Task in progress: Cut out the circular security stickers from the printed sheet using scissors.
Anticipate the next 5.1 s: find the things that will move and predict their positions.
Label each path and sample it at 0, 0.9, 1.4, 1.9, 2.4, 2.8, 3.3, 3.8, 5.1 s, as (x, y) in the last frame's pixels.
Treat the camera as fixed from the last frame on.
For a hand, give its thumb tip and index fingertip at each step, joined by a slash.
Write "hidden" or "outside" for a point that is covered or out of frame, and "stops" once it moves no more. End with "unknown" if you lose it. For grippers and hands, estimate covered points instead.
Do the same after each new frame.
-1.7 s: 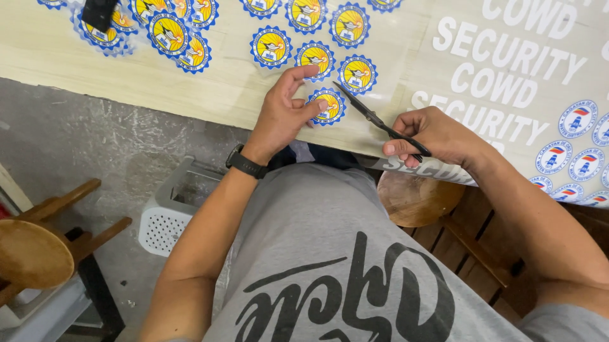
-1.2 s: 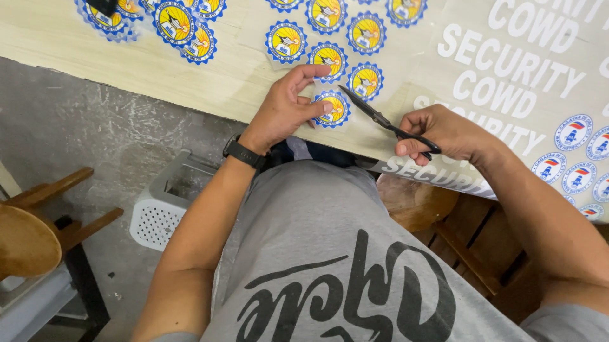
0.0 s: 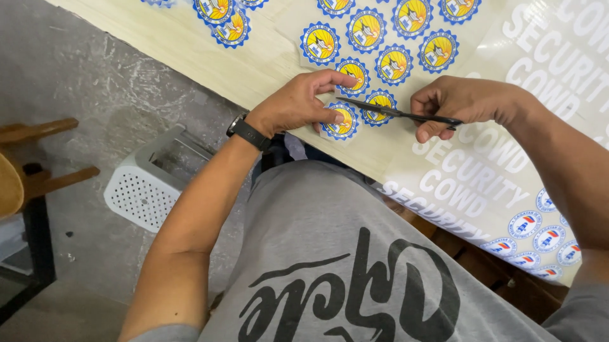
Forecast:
black scissors: (392, 112) (401, 78) (393, 98) (384, 75) (423, 94) (377, 148) (371, 130) stops
clear sheet of round yellow stickers: (376, 48) (392, 34) (404, 37) (378, 22) (406, 26) (411, 36) (405, 46) stops
round yellow and blue sticker: (339, 121) (240, 5) hidden hidden hidden hidden hidden outside outside
round yellow and blue sticker: hidden hidden hidden hidden (348, 69) (362, 69) (359, 76) (358, 78) (357, 82)
left hand: (343, 122)/(356, 87) outside unknown
right hand: (417, 141)/(432, 130) (381, 108)/(414, 92) (382, 124)/(413, 104) (380, 105)/(406, 80) (387, 115)/(400, 123) (369, 156)/(360, 172) (355, 142)/(362, 168) (353, 140)/(361, 164) (350, 142)/(354, 158)

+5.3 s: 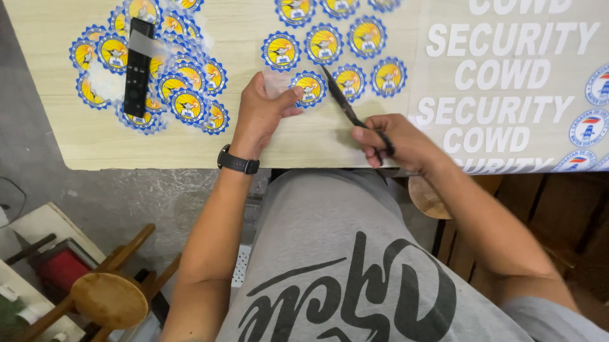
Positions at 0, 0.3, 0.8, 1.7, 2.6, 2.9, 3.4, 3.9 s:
black scissors: (351, 114) (361, 106) (361, 101) (357, 85) (340, 98) (335, 101) (325, 105) (326, 101)
clear sheet of round yellow stickers: (335, 36) (334, 27) (331, 18) (340, 52) (346, 70) (347, 69) stops
round yellow and blue sticker: (308, 89) (310, 96) (308, 101) (306, 117) (308, 127) (309, 130) (308, 131) (305, 137)
left hand: (302, 88)/(286, 79) (301, 96)/(285, 83) (303, 100)/(285, 79) (301, 120)/(287, 83) (304, 130)/(295, 90) (305, 133)/(294, 88) (306, 136)/(297, 88) (307, 138)/(293, 86)
right hand: (351, 132)/(367, 143) (364, 126)/(382, 131) (368, 125)/(384, 121) (389, 105)/(394, 90) (372, 117)/(374, 103) (367, 121)/(369, 105) (357, 125)/(360, 108) (357, 126)/(361, 107)

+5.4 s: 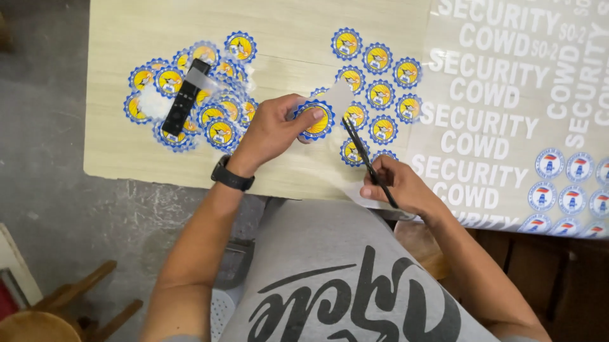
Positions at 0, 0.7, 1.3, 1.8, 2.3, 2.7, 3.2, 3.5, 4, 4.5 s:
black scissors: (366, 161) (360, 151) (359, 145) (372, 92) (385, 86) (375, 84) (366, 74) (378, 140) (370, 137) (371, 136)
clear sheet of round yellow stickers: (375, 95) (375, 95) (375, 95) (387, 92) (378, 99) (371, 89) (355, 72) (340, 56) (351, 68) (351, 69)
round yellow and blue sticker: (314, 120) (325, 130) (327, 134) (285, 128) (246, 122) stops
round yellow and blue sticker: hidden hidden hidden hidden hidden hidden (332, 131) (338, 88) (344, 102) (346, 102)
left hand: (320, 113)/(314, 115) (323, 123)/(316, 129) (329, 125)/(322, 132) (278, 101)/(255, 82) (316, 94)/(301, 67) (325, 94)/(308, 86) (341, 123)/(337, 129) (343, 77)/(330, 81) (350, 96)/(326, 109) (350, 94)/(325, 112)
right hand: (360, 195)/(371, 179) (357, 188)/(369, 177) (359, 179)/(385, 168) (357, 123)/(381, 122) (366, 111)/(393, 117) (359, 113)/(386, 114) (347, 97)/(375, 99) (367, 159)/(376, 172) (357, 150)/(371, 167) (357, 150)/(374, 166)

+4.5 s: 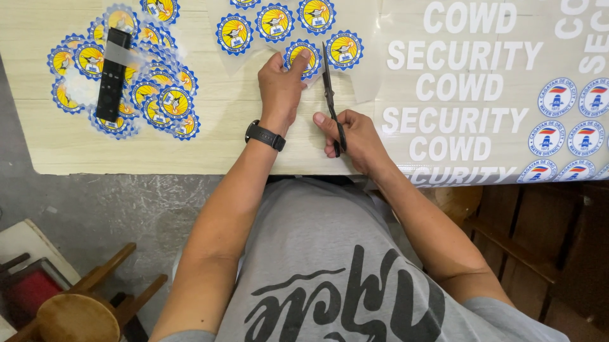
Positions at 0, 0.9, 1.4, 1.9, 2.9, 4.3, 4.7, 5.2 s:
black scissors: (330, 96) (330, 95) (336, 104) (330, 107) (325, 106) (322, 88) (318, 71) (375, 70)
clear sheet of round yellow stickers: (288, 19) (289, 20) (293, 25) (286, 29) (299, 50) (310, 45) (311, 42) (271, 45)
round yellow and blue sticker: (302, 59) (304, 66) (287, 81) (277, 86) (264, 106) hidden (151, 129) (151, 129)
left hand: (305, 50)/(280, 74) (306, 59)/(282, 80) (297, 75)/(270, 85) (292, 82)/(283, 71) (285, 109)/(280, 71) (193, 99)/(142, 71) (309, 109)/(268, 76) (307, 101)/(296, 110)
right hand: (316, 114)/(338, 129) (314, 117)/(337, 129) (334, 124)/(360, 133) (329, 134)/(344, 136) (342, 133)/(362, 123) (322, 111)/(345, 92) (318, 101)/(340, 82) (344, 109)/(377, 98)

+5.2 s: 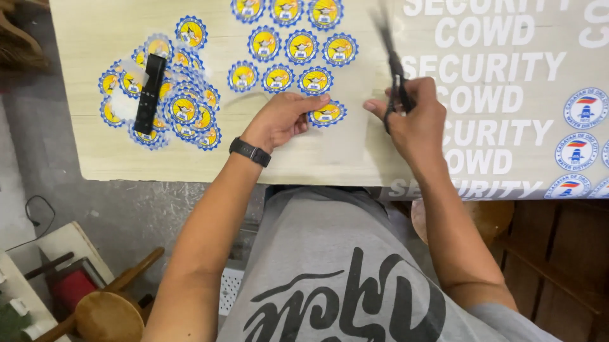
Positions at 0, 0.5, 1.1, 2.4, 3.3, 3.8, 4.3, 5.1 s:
black scissors: (395, 66) (442, 85) (359, 117) (361, 84) (366, 87) (377, 137) (348, 138) (350, 134)
clear sheet of round yellow stickers: (295, 46) (293, 44) (274, 61) (272, 61) (276, 56) (268, 34) (275, 47) (281, 51)
round yellow and blue sticker: (326, 112) (358, 82) (349, 50) (349, 53) (350, 61) (331, 80) (318, 95) (325, 99)
left hand: (328, 99)/(318, 109) (364, 78)/(347, 71) (352, 44)/(353, 52) (351, 45)/(335, 50) (355, 53)/(352, 57) (338, 71)/(341, 70) (323, 87)/(320, 92) (330, 91)/(327, 95)
right hand: (365, 105)/(398, 94) (409, 109)/(420, 116) (347, 129)/(347, 151) (344, 105)/(346, 121) (350, 105)/(354, 118) (368, 161)/(376, 174) (335, 160)/(349, 171) (335, 159)/(351, 169)

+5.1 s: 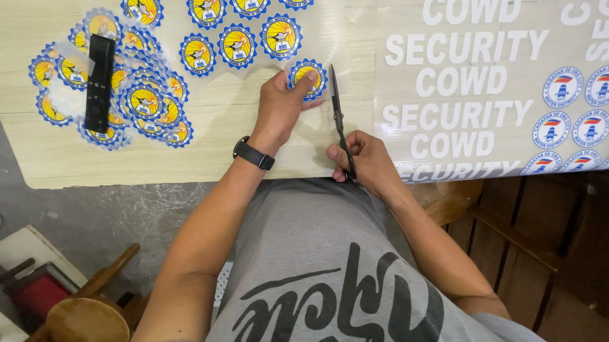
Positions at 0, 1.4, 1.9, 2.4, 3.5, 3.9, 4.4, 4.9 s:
black scissors: (339, 119) (346, 100) (341, 99) (330, 97) (317, 74) (321, 70) (339, 76) (311, 137)
clear sheet of round yellow stickers: (255, 24) (275, 6) (289, 11) (299, 22) (288, 32) (291, 38) (299, 35) (312, 26)
round yellow and blue sticker: (307, 80) (287, 95) (287, 103) (287, 110) (126, 100) stops
left hand: (314, 71)/(309, 74) (293, 90)/(290, 88) (290, 89)/(291, 93) (292, 99)/(293, 101) (243, 31)/(203, 13) (227, 49)/(185, 39) (258, 81)/(238, 71) (274, 65)/(254, 81)
right hand: (325, 147)/(340, 156) (357, 129)/(373, 125) (357, 128)/(371, 118) (352, 125)/(363, 112) (336, 103)/(337, 67) (354, 95)/(338, 55) (324, 123)/(338, 110) (307, 161)/(322, 172)

